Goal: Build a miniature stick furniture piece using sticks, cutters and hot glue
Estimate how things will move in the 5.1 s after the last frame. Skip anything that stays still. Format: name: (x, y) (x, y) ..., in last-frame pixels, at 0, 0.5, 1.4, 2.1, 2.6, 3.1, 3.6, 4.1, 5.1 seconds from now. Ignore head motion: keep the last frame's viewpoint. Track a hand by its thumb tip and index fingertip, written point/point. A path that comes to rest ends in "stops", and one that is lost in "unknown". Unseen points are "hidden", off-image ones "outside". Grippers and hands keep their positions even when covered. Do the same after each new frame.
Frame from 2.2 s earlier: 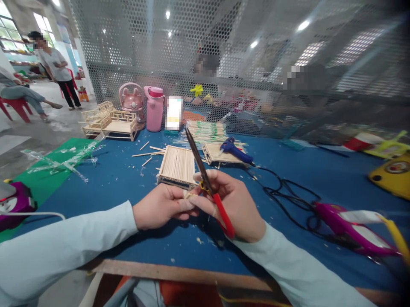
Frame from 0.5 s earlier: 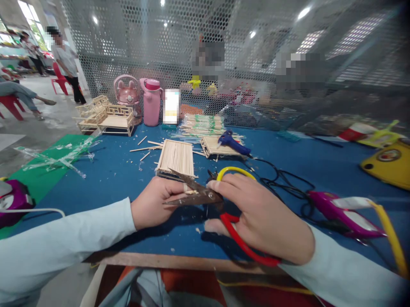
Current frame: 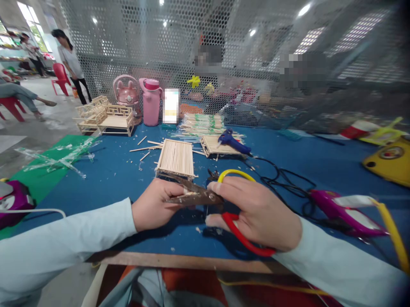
scissors with red and yellow handles: (217, 199) (215, 197) (211, 196) (215, 200) (214, 200) (223, 152) (214, 226) (235, 166) (210, 177)
small bunch of short wooden sticks: (190, 194) (189, 193) (188, 196) (191, 198) (186, 190) (182, 183) (179, 179) (179, 179) (188, 192)
left hand: (197, 200)/(198, 213) (198, 200)/(197, 211) (196, 199)/(199, 211) (194, 202)/(201, 211) (195, 204)/(196, 214) (195, 186)/(191, 191) (191, 180)/(189, 185) (192, 181)/(189, 186) (205, 197)/(197, 204)
right hand: (207, 220)/(206, 191) (202, 223)/(205, 189) (202, 223)/(203, 186) (205, 224)/(204, 188) (204, 213)/(205, 195) (206, 157)/(209, 151) (205, 231)/(201, 220) (216, 178)/(218, 170) (192, 184)/(195, 173)

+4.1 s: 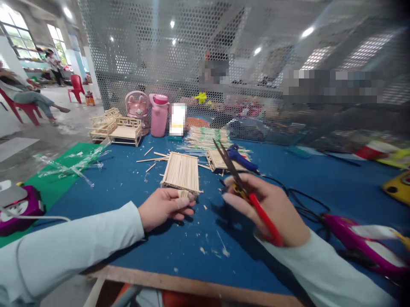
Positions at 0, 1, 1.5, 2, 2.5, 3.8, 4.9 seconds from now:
scissors with red and yellow handles: (242, 187) (216, 197) (215, 198) (208, 210) (219, 183) (215, 195) (225, 185)
small bunch of short wooden sticks: (184, 195) (192, 210) (193, 212) (191, 216) (199, 211) (197, 215) (188, 200)
left hand: (197, 200)/(194, 203) (210, 217)/(202, 223) (207, 221)/(202, 230) (212, 232)/(199, 246) (202, 234)/(207, 203) (213, 230)/(206, 202) (203, 208)/(196, 209)
right hand: (221, 197)/(223, 189) (197, 203)/(200, 190) (195, 209)/(197, 193) (189, 217)/(190, 202) (200, 201)/(204, 183) (197, 206)/(200, 191) (207, 192)/(209, 184)

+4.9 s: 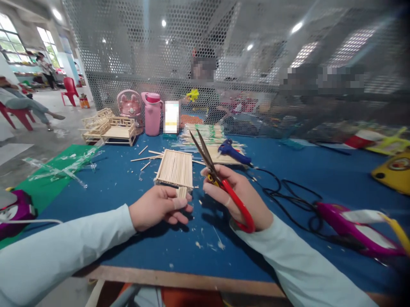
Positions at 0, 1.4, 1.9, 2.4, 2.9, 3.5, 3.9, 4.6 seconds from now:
scissors with red and yellow handles: (217, 177) (215, 194) (214, 186) (198, 186) (207, 180) (232, 182) (232, 190) (229, 190)
small bunch of short wooden sticks: (182, 194) (185, 198) (187, 203) (186, 206) (189, 202) (187, 199) (190, 201) (184, 201)
left hand: (196, 201)/(190, 203) (197, 208)/(194, 208) (200, 213)/(197, 216) (200, 217)/(196, 223) (203, 212)/(193, 218) (199, 209)/(192, 209) (197, 213)/(196, 214) (202, 219)/(196, 221)
right hand: (200, 185)/(202, 178) (201, 215)/(203, 196) (196, 198)/(199, 185) (183, 205)/(186, 186) (188, 192)/(191, 179) (238, 191)/(230, 180) (228, 195)/(218, 179) (181, 195)/(202, 211)

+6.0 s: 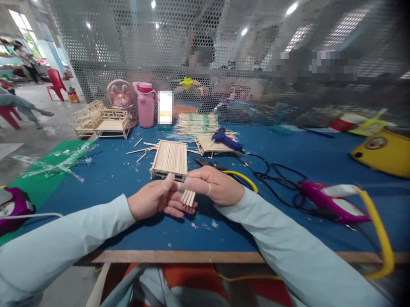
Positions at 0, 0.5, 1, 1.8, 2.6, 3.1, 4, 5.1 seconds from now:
small bunch of short wooden sticks: (188, 197) (185, 200) (177, 180) (177, 181) (176, 179) (176, 175) (179, 171) (179, 185)
left hand: (180, 177)/(195, 198) (192, 205)/(191, 177) (187, 182)/(186, 174) (187, 183)/(188, 179) (186, 179)/(190, 178) (187, 178)/(188, 180) (191, 170)/(190, 169) (184, 187)/(186, 193)
right hand: (183, 181)/(193, 195) (176, 190)/(191, 204) (175, 202)/(175, 165) (171, 196)/(173, 163) (172, 185)/(172, 171) (169, 190)/(179, 155) (180, 185)/(191, 143) (189, 175)/(187, 153)

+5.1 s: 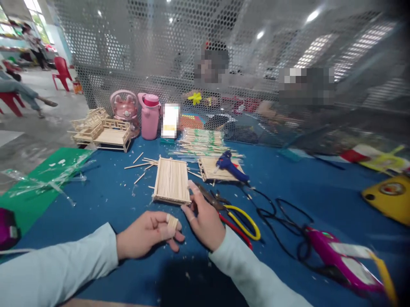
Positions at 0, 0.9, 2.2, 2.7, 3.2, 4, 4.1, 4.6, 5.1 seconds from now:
scissors with red and yellow handles: (224, 207) (224, 207) (224, 207) (224, 207) (224, 207) (228, 210) (239, 213) (212, 233) (201, 239)
left hand: (178, 231)/(179, 233) (173, 223)/(176, 220) (176, 217)/(178, 196) (181, 233)/(175, 192) (181, 236)/(181, 227) (180, 228)/(177, 220) (182, 233)/(177, 224) (182, 238)/(180, 227) (178, 242)/(187, 237)
right hand: (185, 205)/(186, 181) (180, 230)/(181, 203) (166, 232)/(170, 212) (164, 233)/(166, 216) (163, 235)/(167, 208) (232, 223)/(232, 201) (238, 225)/(234, 206) (206, 244)/(199, 222) (189, 260)/(196, 231)

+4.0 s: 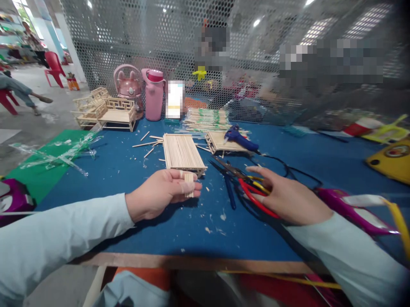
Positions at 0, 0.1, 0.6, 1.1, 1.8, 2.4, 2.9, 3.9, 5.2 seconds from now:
scissors with red and yellow handles: (243, 178) (255, 178) (234, 189) (223, 198) (221, 196) (213, 177) (210, 182) (205, 192) (211, 184)
left hand: (202, 186)/(197, 181) (204, 189)/(198, 184) (207, 192)/(201, 187) (200, 199)/(209, 194) (202, 197)/(208, 198) (194, 191)/(192, 185) (188, 188)/(194, 187) (192, 190)/(196, 194) (188, 190)/(194, 189)
right hand: (249, 189)/(246, 170) (256, 189)/(249, 173) (229, 200)/(219, 182) (212, 216)/(216, 193) (211, 214)/(213, 188) (213, 187)/(200, 175) (214, 188)/(201, 175) (215, 200)/(197, 185) (215, 193)/(200, 178)

